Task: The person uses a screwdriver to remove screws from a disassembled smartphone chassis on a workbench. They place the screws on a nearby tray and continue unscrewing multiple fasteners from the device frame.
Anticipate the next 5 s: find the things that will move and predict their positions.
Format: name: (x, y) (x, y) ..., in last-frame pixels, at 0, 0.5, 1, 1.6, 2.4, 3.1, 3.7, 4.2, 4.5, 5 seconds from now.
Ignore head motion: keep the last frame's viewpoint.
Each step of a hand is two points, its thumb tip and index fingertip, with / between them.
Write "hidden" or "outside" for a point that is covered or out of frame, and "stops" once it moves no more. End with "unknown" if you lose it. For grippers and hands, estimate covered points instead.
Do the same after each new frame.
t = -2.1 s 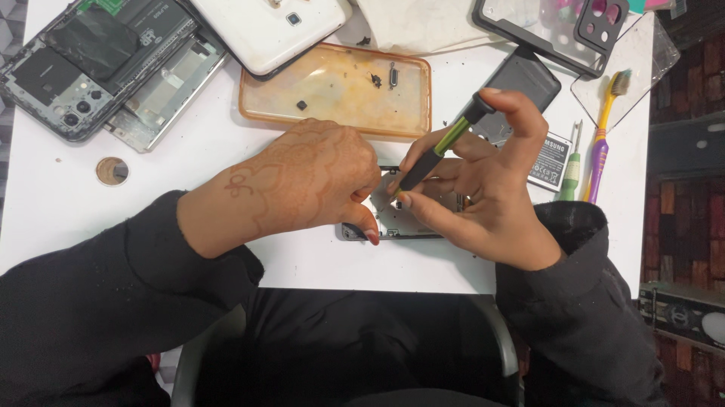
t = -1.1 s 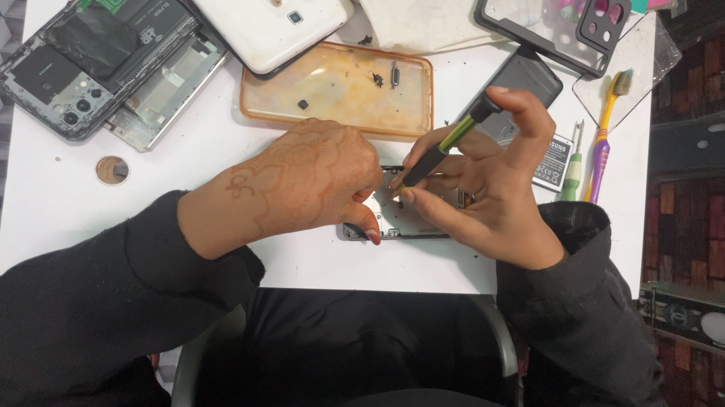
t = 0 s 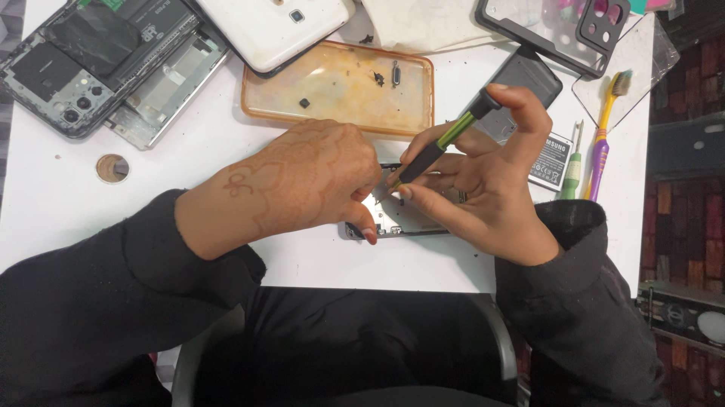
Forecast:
green and black screwdriver: (442, 144) (442, 147) (442, 148) (460, 124) (448, 128) (444, 130) stops
right hand: (412, 185)/(487, 91) (413, 187)/(483, 97) (410, 189)/(488, 92) (424, 155)/(509, 77) (414, 155)/(489, 83) (410, 157)/(477, 89) (408, 157)/(473, 96) stops

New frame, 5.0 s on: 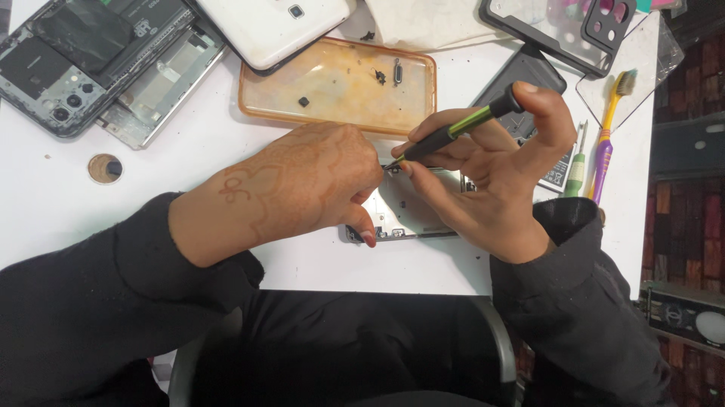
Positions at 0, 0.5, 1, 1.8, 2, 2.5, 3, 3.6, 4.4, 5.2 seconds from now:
green and black screwdriver: (453, 130) (451, 130) (436, 138) (438, 142) (439, 140) (438, 145) (426, 145) (418, 142) (420, 135) (414, 161)
left hand: (369, 246)/(345, 208) (370, 246)/(341, 209) (369, 244)/(343, 205) (363, 242)/(341, 204) (364, 191)/(355, 167) (319, 59)/(336, 59) (312, 77)/(331, 71) (310, 75)/(325, 58) (332, 55)/(359, 36) (352, 141)/(344, 131)
right hand: (416, 157)/(490, 89) (414, 157)/(487, 91) (406, 171)/(462, 120) (407, 165)/(494, 109) (434, 154)/(489, 124) (446, 146)/(492, 125) (419, 161)/(469, 129) (397, 157)/(448, 114) (401, 149)/(452, 109) (381, 192)/(451, 133)

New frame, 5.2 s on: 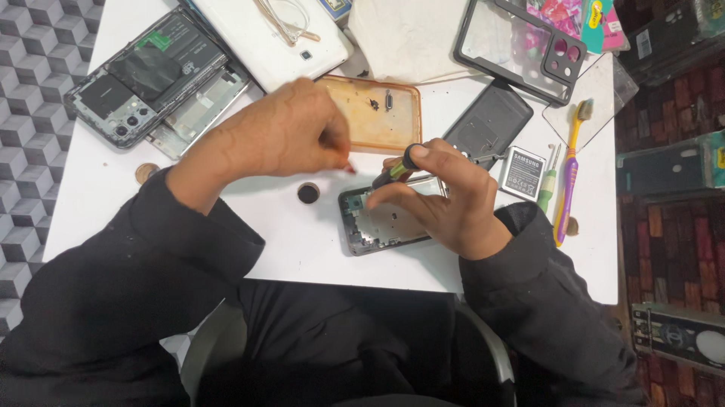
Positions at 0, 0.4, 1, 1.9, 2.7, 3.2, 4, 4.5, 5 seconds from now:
green and black screwdriver: (395, 172) (389, 173) (393, 177) (397, 180) (388, 177) (382, 179) (398, 170) (455, 152) (438, 136)
left hand: (348, 159)/(342, 151) (345, 191)/(324, 193) (345, 189)/(331, 192) (347, 183)/(329, 186) (346, 185)/(332, 188) (356, 216)/(328, 212) (352, 218)/(328, 215) (373, 227)/(370, 217) (362, 222)/(355, 207)
right hand: (370, 200)/(421, 147) (384, 183)/(413, 150) (375, 196)/(414, 152) (390, 185)/(408, 152) (367, 195)/(403, 154) (385, 188)/(393, 161) (374, 189)/(424, 146) (416, 158)/(501, 135) (419, 148)/(486, 98)

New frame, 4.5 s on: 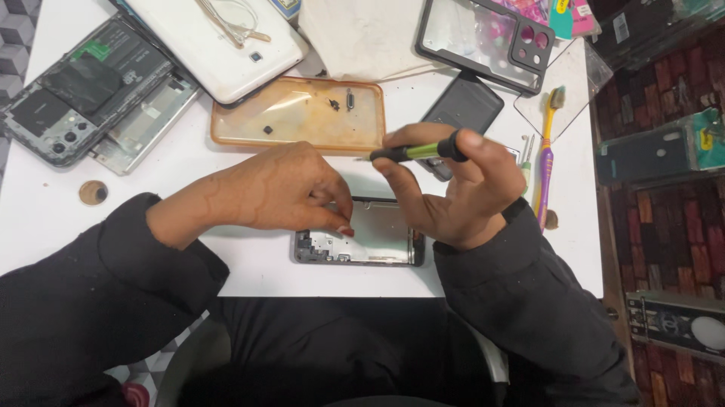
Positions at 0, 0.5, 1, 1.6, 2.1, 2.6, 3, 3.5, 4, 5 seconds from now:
green and black screwdriver: (415, 151) (401, 136) (375, 149) (371, 154) (370, 157) (372, 160) (375, 162) (377, 163) (379, 166) (412, 148)
left hand: (345, 233)/(343, 222) (333, 229)/(326, 214) (323, 237)/(308, 211) (325, 239)/(308, 213) (326, 238)/(309, 212) (329, 239)/(309, 213) (331, 238)/(311, 212) (339, 237)/(309, 211) (344, 236)/(310, 211) (341, 247)/(340, 235)
right hand: (380, 159)/(453, 132) (385, 148)/(445, 93) (365, 154)/(399, 87) (362, 156)/(394, 89) (362, 160)/(391, 92) (361, 166)/(391, 95) (364, 168)/(392, 98) (367, 169)/(395, 99) (369, 173)/(397, 103) (400, 150)/(455, 96)

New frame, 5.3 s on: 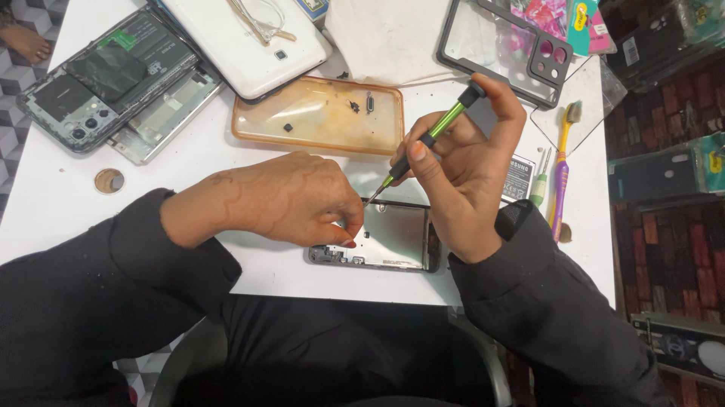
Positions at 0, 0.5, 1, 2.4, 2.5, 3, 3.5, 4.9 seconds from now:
green and black screwdriver: (425, 142) (473, 125) (477, 161) (470, 190) (469, 190) (479, 178) (479, 178) (389, 187)
left hand: (347, 246)/(343, 239) (374, 190)/(381, 187) (368, 174)/(379, 173) (372, 167)/(382, 167) (372, 168)/(382, 167) (375, 166)/(383, 164) (376, 164)/(382, 163) (324, 211)/(331, 192)
right hand: (414, 146)/(477, 88) (460, 131)/(553, 89) (454, 164)/(562, 154) (437, 179)/(537, 209) (435, 180)/(538, 207) (446, 173)/(553, 189) (449, 172)/(555, 188) (367, 199)/(423, 166)

